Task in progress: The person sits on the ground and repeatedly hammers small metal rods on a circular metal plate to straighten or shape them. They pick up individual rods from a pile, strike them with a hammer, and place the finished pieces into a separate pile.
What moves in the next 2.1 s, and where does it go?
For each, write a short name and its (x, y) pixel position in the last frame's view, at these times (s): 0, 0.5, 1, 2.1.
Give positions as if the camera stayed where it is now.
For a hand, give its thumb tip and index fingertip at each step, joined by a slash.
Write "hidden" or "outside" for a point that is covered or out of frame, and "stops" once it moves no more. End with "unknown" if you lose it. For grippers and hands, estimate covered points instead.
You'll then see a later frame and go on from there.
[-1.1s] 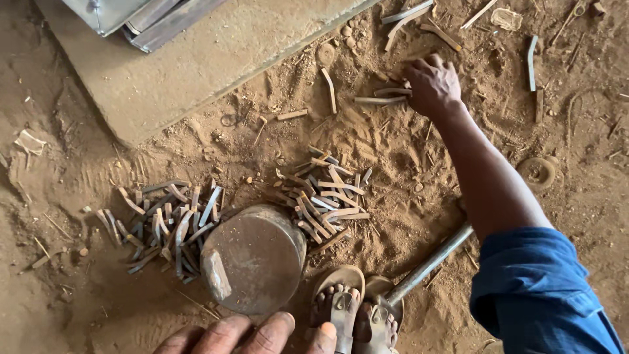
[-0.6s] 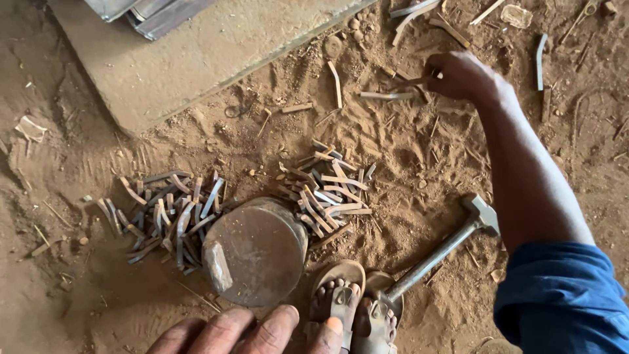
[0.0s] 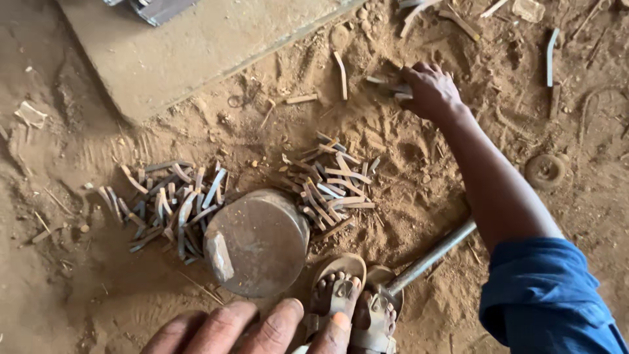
short curved metal rod: (403, 95) (409, 102) (408, 81) hidden
left hand: outside/(333, 323) outside/(329, 325) outside/(332, 332) outside/(347, 324)
right hand: (400, 101)/(399, 76) (422, 90)/(428, 94) (408, 86)/(410, 85) (331, 77)/(345, 80)

